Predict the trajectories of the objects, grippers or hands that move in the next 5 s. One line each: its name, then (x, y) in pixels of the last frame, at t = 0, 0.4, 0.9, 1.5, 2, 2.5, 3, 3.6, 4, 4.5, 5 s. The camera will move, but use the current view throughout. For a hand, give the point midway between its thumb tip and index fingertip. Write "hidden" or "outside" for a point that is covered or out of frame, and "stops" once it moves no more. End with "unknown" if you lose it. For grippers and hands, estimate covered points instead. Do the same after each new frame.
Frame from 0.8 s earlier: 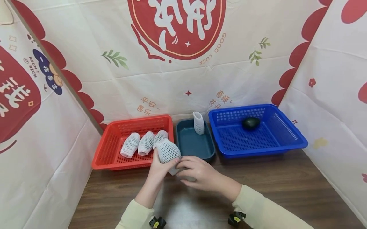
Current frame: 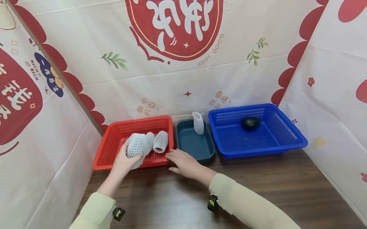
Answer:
avocado wrapped in white foam net: (136, 148) (123, 141) (119, 136) (120, 138) (122, 143) (121, 145) (121, 151) (119, 145) stops
left hand: (142, 148) (129, 142) (125, 140) (122, 143) (126, 147) (129, 141) (136, 137) (162, 139) (191, 146) (228, 150) (237, 155)
right hand: (173, 163) (172, 161) (172, 161) (172, 161) (171, 162) (172, 162) (175, 163) (198, 147) (216, 135) (230, 128) (237, 127)

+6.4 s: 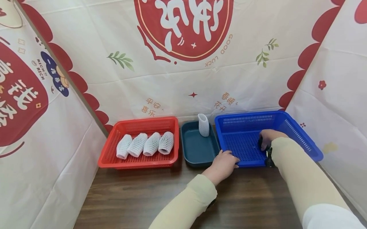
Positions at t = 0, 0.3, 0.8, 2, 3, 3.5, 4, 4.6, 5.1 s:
dark green avocado: (261, 141) (260, 138) (255, 134) (225, 151) (206, 174) stops
left hand: (245, 164) (245, 162) (244, 159) (219, 151) (201, 174) stops
right hand: (266, 143) (259, 136) (255, 133) (236, 147) (222, 173) stops

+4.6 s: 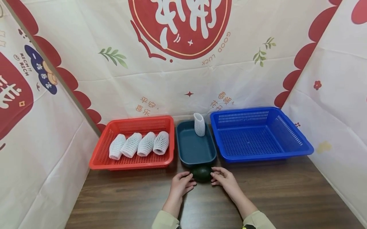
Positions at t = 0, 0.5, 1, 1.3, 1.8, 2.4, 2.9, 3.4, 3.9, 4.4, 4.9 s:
white foam net sleeve: (199, 125) (199, 125) (199, 125) (199, 125) (199, 125) (199, 125) (199, 125) (198, 128) (197, 136) (191, 146) (190, 152)
left hand: (197, 174) (196, 175) (194, 177) (192, 180) (196, 168) (196, 159) (197, 159) (197, 160) (194, 159) (194, 153) (196, 153)
right hand: (218, 171) (218, 171) (219, 173) (220, 175) (211, 160) (204, 139) (203, 135) (206, 133) (208, 133) (204, 144) (202, 154)

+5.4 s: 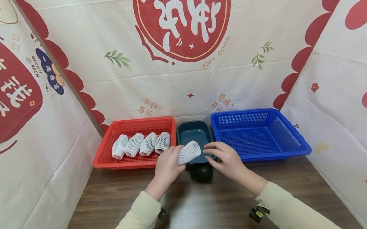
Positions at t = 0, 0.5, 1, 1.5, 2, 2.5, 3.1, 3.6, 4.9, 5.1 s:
dark green avocado: (201, 173) (201, 173) (202, 174) (203, 179) (211, 169) (214, 158) (207, 161) (199, 161) (191, 160) (191, 160)
white foam net sleeve: (189, 153) (186, 158) (184, 159) (184, 160) (184, 159) (185, 161) (189, 163) (189, 163) (179, 163) (180, 163)
left hand: (191, 156) (187, 159) (185, 162) (183, 161) (183, 160) (185, 162) (193, 162) (197, 162) (202, 157) (204, 157)
right hand: (210, 156) (212, 172) (211, 172) (211, 178) (221, 170) (224, 159) (215, 162) (207, 162) (202, 161) (201, 161)

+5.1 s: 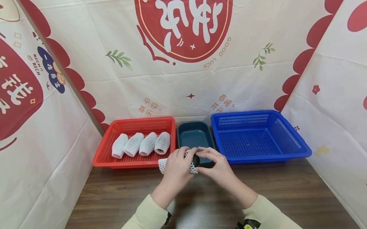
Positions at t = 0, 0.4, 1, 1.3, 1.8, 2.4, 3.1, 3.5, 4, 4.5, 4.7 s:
dark green avocado: (190, 160) (190, 162) (188, 160) (189, 160) (193, 154) (193, 148) (191, 151) (193, 150) stops
white foam net sleeve: (179, 163) (181, 164) (185, 161) (187, 161) (193, 154) (192, 147) (191, 150) (193, 148) stops
left hand: (203, 157) (206, 157) (202, 154) (205, 157) (195, 154) (195, 153) (192, 149) (188, 148) (192, 152) (195, 154) (192, 152)
right hand: (201, 161) (201, 164) (201, 153) (197, 159) (205, 151) (206, 156) (205, 155) (209, 150) (212, 149) stops

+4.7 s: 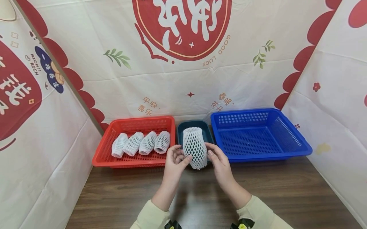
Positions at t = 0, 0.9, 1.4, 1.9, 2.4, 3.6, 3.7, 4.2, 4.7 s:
dark green avocado: (195, 149) (178, 149) (162, 154) (151, 151) (139, 146) (139, 154) (139, 155) (141, 155) hidden
white foam net sleeve: (195, 148) (178, 148) (162, 153) (152, 151) (141, 146) (142, 154) (142, 155) (144, 155) hidden
left hand: (192, 151) (181, 147) (168, 150) (156, 151) (144, 146) (144, 155) (144, 155) (147, 156) unknown
right hand: (211, 147) (191, 161) (180, 169) (176, 164) (174, 163) unknown

